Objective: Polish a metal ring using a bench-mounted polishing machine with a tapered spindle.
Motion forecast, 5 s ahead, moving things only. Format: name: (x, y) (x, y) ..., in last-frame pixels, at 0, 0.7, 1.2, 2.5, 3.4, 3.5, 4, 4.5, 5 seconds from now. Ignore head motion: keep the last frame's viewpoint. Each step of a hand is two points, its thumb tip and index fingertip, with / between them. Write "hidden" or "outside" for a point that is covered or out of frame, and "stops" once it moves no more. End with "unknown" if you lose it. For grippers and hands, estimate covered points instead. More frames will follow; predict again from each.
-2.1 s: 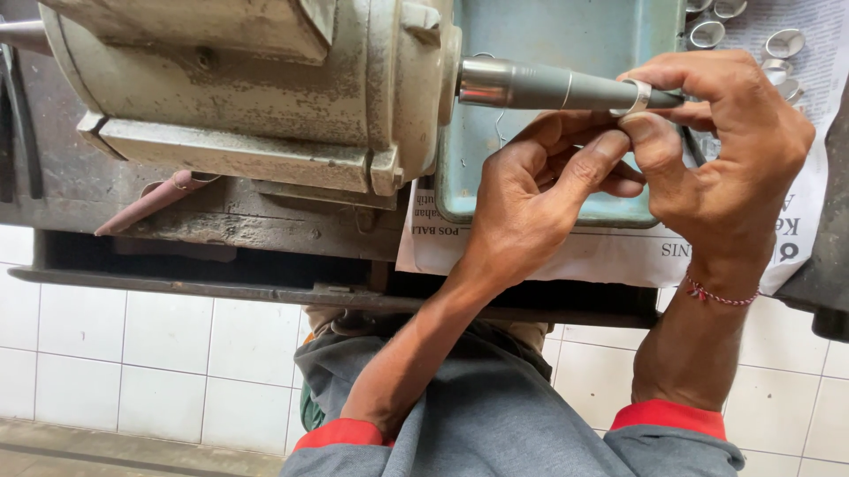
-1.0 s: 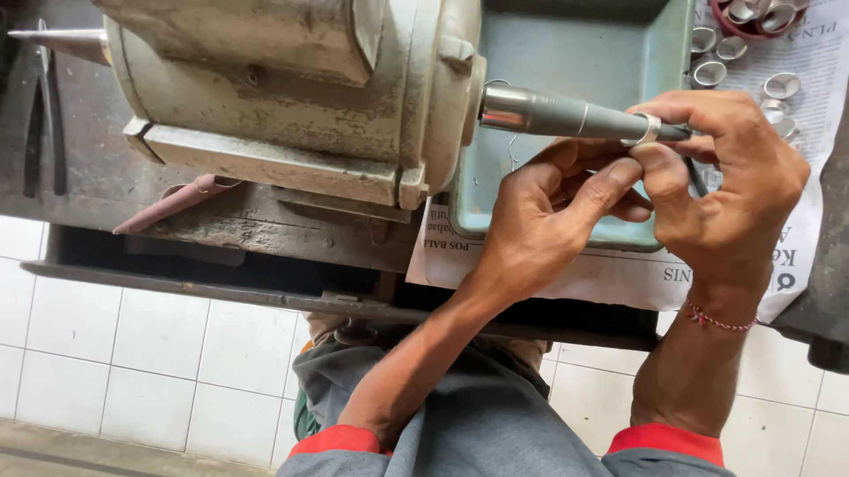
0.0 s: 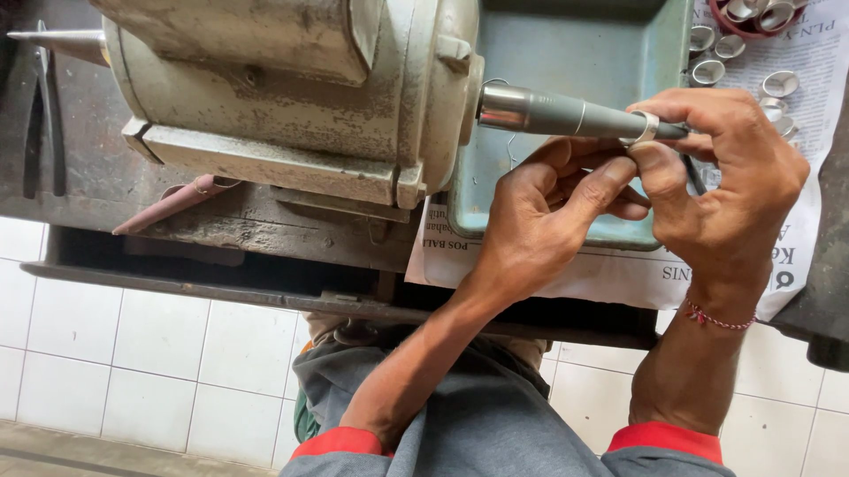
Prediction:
silver metal ring: (647, 129) (698, 176) (680, 179) (682, 178) (667, 174) (673, 174) (679, 167) (698, 137) (655, 124)
left hand: (624, 164)/(634, 145) (664, 202)/(685, 164) (647, 199)/(659, 167) (629, 193)/(657, 177) (638, 188)/(649, 170) (644, 190)/(652, 179) (645, 188)/(660, 183) (636, 197)/(648, 191) (629, 200)/(640, 191)
right hand: (651, 133)/(651, 112) (699, 185)/(735, 169) (671, 183)/(714, 168) (678, 173)/(719, 179) (668, 178)/(694, 160) (677, 183)/(716, 163) (677, 175)/(711, 157) (690, 147)/(722, 126) (652, 131)/(678, 106)

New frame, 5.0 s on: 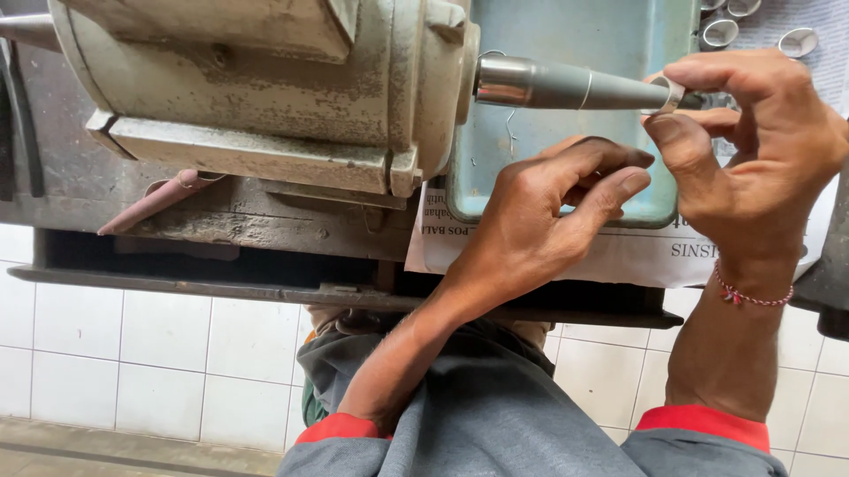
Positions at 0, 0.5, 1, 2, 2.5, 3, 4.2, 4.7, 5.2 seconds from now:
left hand: (638, 179)/(649, 168) (639, 177)/(644, 166) (627, 166)/(636, 149) (629, 163)/(637, 130) stops
right hand: (660, 102)/(690, 73) (655, 103)/(678, 73) (657, 103)/(678, 72) (660, 107)/(670, 70) (659, 109)/(662, 72) (664, 108)/(664, 72) (658, 104)/(657, 77) stops

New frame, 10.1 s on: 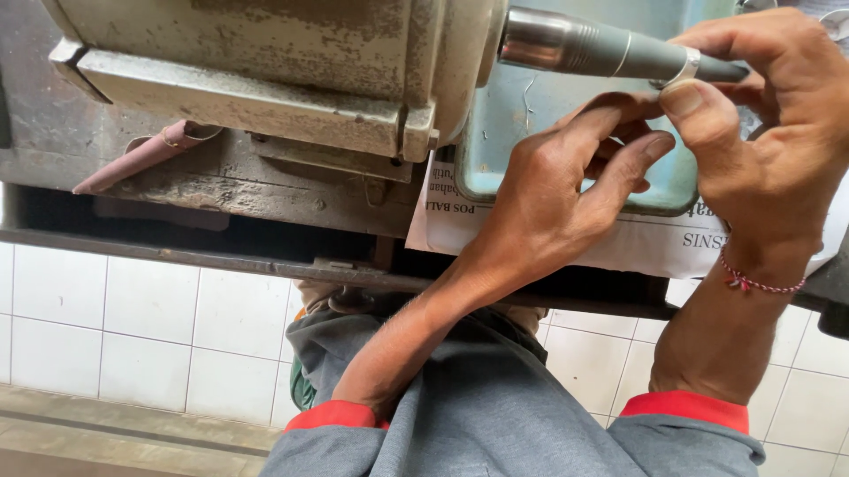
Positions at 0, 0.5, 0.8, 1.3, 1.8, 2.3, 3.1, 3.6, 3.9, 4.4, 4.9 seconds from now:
silver metal ring: (687, 66) (688, 65) (727, 72) (736, 131) (729, 131) (723, 134) (708, 138) (704, 139) (710, 137) (718, 132) (724, 135)
left hand: (662, 146)/(668, 117) (663, 146)/(666, 113) (661, 146)/(672, 108) (689, 155)/(721, 125) (685, 166)/(701, 132) (672, 161)/(697, 130) (674, 158)/(690, 122) (676, 150)/(688, 119) (674, 142)/(694, 114) (684, 150)/(694, 128) (686, 156)/(701, 146)
right hand: (680, 75)/(688, 53) (681, 74)/(692, 49) (735, 83)/(733, 62) (725, 141)/(768, 115) (726, 149)/(761, 117) (728, 130)/(758, 125) (715, 145)/(745, 128) (715, 141)/(737, 134) (735, 138)/(754, 131) (723, 153)/(753, 118) (715, 147)/(755, 113)

